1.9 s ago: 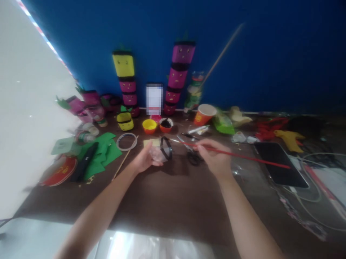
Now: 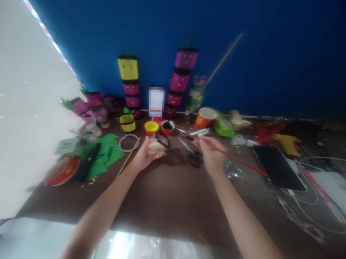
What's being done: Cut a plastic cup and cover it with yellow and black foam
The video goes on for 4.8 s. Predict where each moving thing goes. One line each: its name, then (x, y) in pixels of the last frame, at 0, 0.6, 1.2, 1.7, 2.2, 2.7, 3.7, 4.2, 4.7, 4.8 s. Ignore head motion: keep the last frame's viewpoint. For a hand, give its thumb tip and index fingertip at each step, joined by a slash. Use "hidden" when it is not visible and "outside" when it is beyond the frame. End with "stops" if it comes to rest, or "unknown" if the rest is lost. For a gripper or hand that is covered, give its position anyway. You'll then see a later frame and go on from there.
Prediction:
long red paintbrush: (222, 153) (198, 135) (215, 157) (211, 175) (209, 177) (224, 173) (208, 177) (207, 178) (215, 184) (213, 184)
left hand: (147, 136)/(159, 139) (148, 136)/(158, 138) (152, 139)/(157, 138) (153, 143)/(157, 138) (154, 144)/(157, 139) (151, 139)/(157, 137) (150, 139)/(155, 135) (151, 140)/(155, 136) (153, 142)/(154, 135) (154, 143)/(154, 135)
right hand: (201, 139)/(199, 139) (179, 129)/(178, 129) (193, 143)/(191, 141) (188, 155)/(187, 156) (186, 157)/(185, 158) (194, 153)/(191, 152) (186, 158)/(180, 155) (185, 159)/(177, 155) (187, 160)/(182, 159) (187, 160)/(181, 158)

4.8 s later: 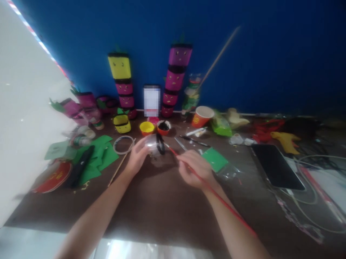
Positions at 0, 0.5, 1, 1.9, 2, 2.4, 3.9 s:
long red paintbrush: (209, 189) (213, 192) (214, 194) (214, 196) (213, 196) (218, 198) (210, 196)
left hand: (149, 145)/(149, 136) (152, 149)/(151, 137) (152, 152)/(151, 137) (153, 153)/(152, 137) (152, 152)/(151, 137) (152, 150)/(151, 137) (148, 144)/(153, 142)

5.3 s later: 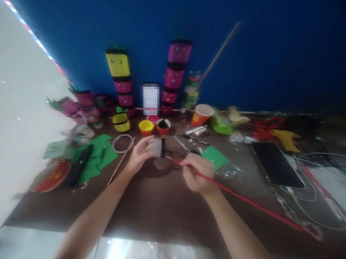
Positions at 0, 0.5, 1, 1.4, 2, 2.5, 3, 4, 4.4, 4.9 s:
long red paintbrush: (230, 191) (229, 181) (230, 168) (235, 171) (216, 187) (217, 189) (215, 192) (225, 191) (206, 147) (191, 131)
left hand: (152, 152)/(153, 137) (153, 154)/(153, 137) (153, 155)/(153, 138) (147, 142)/(152, 140) (145, 139)/(154, 143) (147, 142)/(151, 144) (148, 143)/(151, 144) (148, 142)/(152, 142) (143, 138)/(148, 136) (145, 139)/(149, 136)
right hand: (185, 165)/(181, 169) (186, 163)/(183, 168) (189, 161)/(186, 164) (199, 154)/(194, 152) (186, 161)/(179, 160) (185, 162)/(179, 161) (185, 163)/(179, 162) (191, 159)/(185, 157) (184, 135)/(180, 134) (174, 127)/(171, 129)

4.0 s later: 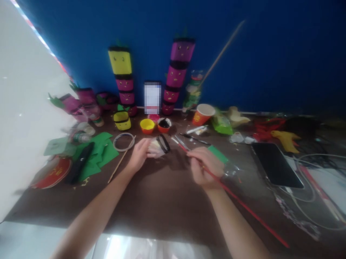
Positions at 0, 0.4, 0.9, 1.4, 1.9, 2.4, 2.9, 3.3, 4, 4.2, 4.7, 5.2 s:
clear plastic cup with black foam rim: (159, 147) (156, 143) (154, 140) (154, 142) (156, 145) (156, 145) (159, 145) (159, 145) (158, 145) (157, 144) (156, 147) (156, 147)
long red paintbrush: (226, 189) (207, 146) (192, 130) (211, 157) (207, 176) (208, 179) (212, 188) (208, 189) (217, 190) (225, 180) (209, 181) (211, 182)
left hand: (149, 140)/(153, 140) (144, 136)/(149, 134) (147, 137)/(150, 134) (145, 135)/(153, 138) (146, 134)/(154, 142) (147, 135)/(155, 141) (150, 139)/(154, 140) (151, 140)/(154, 139) (150, 139)/(154, 140) (147, 136)/(154, 141) stops
right hand: (193, 157)/(187, 156) (185, 134)/(182, 133) (175, 126)/(172, 128) (190, 143)/(185, 142) (185, 157)/(179, 155) (185, 158)/(179, 157) (184, 160)/(179, 159) (184, 160)/(179, 159) (190, 161)/(184, 159) (196, 157)/(190, 152) (185, 159)/(178, 157) (186, 160)/(179, 158)

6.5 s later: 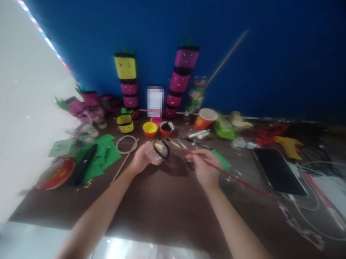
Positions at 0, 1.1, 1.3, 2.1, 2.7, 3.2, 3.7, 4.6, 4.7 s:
clear plastic cup with black foam rim: (158, 152) (160, 162) (160, 162) (161, 164) (161, 163) (161, 161) (160, 159) (153, 151) (153, 151)
long red paintbrush: (222, 170) (232, 135) (230, 126) (223, 120) (239, 125) (247, 152) (247, 178) (248, 161) (249, 159)
left hand: (149, 141)/(158, 148) (157, 145)/(161, 154) (157, 145)/(161, 155) (159, 147)/(160, 159) (159, 146)/(159, 159) (158, 145)/(161, 158) (156, 143)/(160, 157) (150, 141)/(159, 149) (152, 142)/(160, 152)
right hand: (192, 154)/(191, 153) (196, 144)/(196, 149) (192, 144)/(191, 148) (186, 144)/(186, 149) (186, 146)/(184, 151) (185, 154)/(184, 158) (183, 158)/(181, 164) (198, 152)/(196, 154) (196, 151)/(195, 152)

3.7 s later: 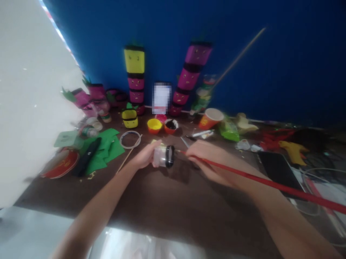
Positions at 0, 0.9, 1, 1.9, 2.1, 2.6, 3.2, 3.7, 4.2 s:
clear plastic cup with black foam rim: (164, 155) (157, 147) (157, 148) (174, 150) (173, 149) (175, 150) (177, 152) stops
long red paintbrush: (257, 178) (259, 162) (259, 160) (246, 156) (236, 155) (209, 156) (200, 157) (203, 157) (199, 160)
left hand: (161, 140)/(164, 153) (155, 138)/(164, 146) (156, 139)/(164, 149) (165, 159)/(166, 142) (169, 159)/(165, 141) (167, 159)/(167, 144) (165, 157)/(171, 150) stops
right hand: (190, 155)/(188, 161) (205, 151)/(204, 153) (203, 149)/(202, 150) (223, 147)/(223, 148) (222, 149)/(222, 152) (214, 150)/(213, 153) (205, 154)/(203, 156) stops

